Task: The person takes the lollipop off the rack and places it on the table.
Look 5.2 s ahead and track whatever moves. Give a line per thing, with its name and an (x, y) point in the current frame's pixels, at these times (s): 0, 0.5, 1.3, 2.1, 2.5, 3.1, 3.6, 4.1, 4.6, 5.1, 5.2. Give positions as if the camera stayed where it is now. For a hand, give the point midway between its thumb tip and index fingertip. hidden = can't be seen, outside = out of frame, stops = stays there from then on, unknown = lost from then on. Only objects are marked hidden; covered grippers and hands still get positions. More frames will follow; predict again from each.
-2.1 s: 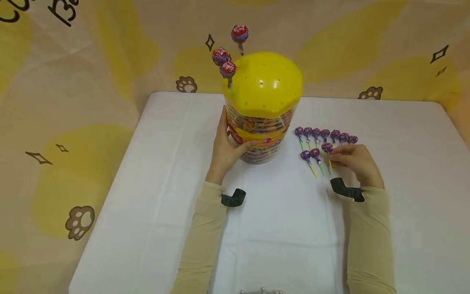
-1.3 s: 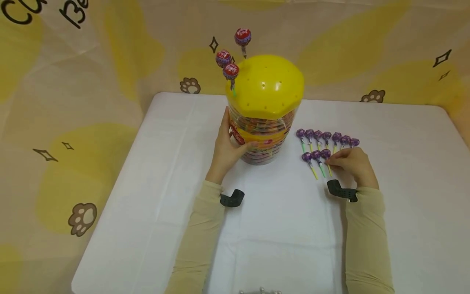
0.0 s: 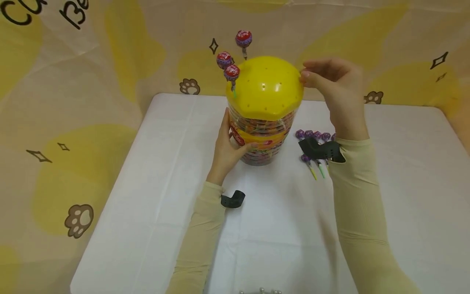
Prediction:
purple lollipop with yellow stick: (244, 41) (244, 41) (244, 41) (261, 25) (278, 40) (326, 86) (347, 118) (338, 148) (333, 155) stops
right hand: (300, 68) (258, 49) (242, 55) (250, 44) (265, 58) (313, 100) (338, 132) (337, 159) (334, 165) stops

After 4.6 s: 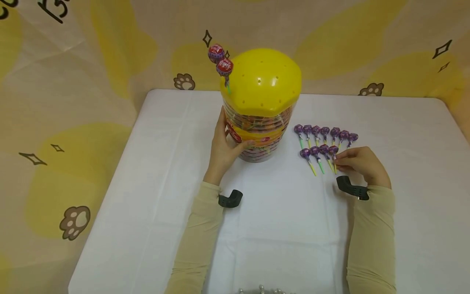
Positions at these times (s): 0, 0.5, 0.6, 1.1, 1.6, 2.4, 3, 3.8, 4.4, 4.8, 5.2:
purple lollipop with green stick: (225, 69) (225, 69) (225, 69) (225, 69) (225, 69) (225, 69) (226, 69) (235, 58) (258, 81) (283, 97) (311, 109)
right hand: (334, 160) (333, 163) (333, 162) (338, 144) (327, 120) (254, 79) (224, 68) (231, 58) (258, 77) (283, 92) (312, 106)

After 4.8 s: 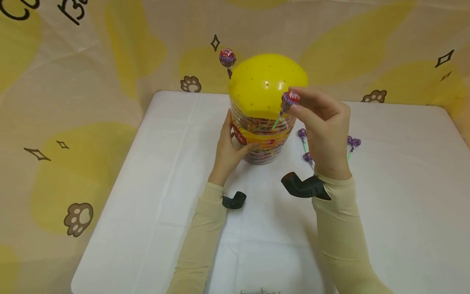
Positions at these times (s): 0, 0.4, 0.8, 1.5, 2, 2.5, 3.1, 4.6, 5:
purple lollipop with green stick: (289, 100) (316, 113) (344, 122) (361, 142) (349, 158) (346, 159) (345, 160) hidden (345, 160)
right hand: (291, 95) (318, 109) (345, 119) (362, 140) (350, 155) (347, 157) (346, 157) (295, 90) (256, 67)

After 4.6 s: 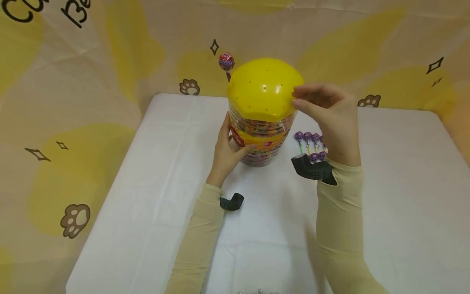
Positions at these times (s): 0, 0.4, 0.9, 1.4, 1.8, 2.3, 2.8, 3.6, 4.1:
purple lollipop with yellow stick: (226, 63) (226, 63) (226, 63) (227, 62) (226, 62) (233, 52) (258, 69) (319, 110) (349, 132)
right hand: (292, 93) (254, 71) (231, 56) (224, 59) (222, 58) (232, 50) (259, 65) (322, 106) (350, 128)

